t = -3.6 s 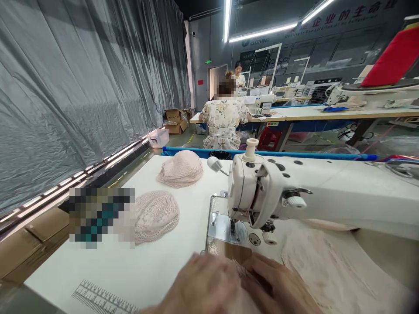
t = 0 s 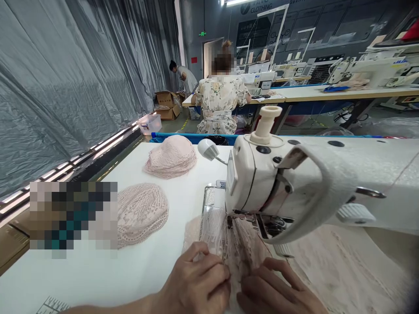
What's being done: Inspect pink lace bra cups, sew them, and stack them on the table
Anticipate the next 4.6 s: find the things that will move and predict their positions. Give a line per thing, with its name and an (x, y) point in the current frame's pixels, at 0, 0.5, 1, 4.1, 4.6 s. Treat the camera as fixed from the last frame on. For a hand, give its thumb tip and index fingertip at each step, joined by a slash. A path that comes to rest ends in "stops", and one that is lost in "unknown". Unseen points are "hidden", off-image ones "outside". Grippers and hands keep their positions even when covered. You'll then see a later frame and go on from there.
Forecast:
pink lace bra cup: (230, 255) (231, 254) (228, 242) (189, 259) outside
left hand: (228, 271)/(228, 290) (229, 274)/(230, 291) (229, 262)/(224, 273) outside/(221, 286) outside

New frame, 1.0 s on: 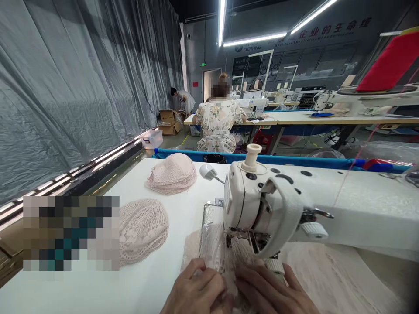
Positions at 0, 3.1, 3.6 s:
pink lace bra cup: (226, 262) (189, 277) outside
left hand: (227, 283)/(223, 295) outside/(220, 307) outside
right hand: (260, 298)/(238, 284) outside/(242, 296) unknown

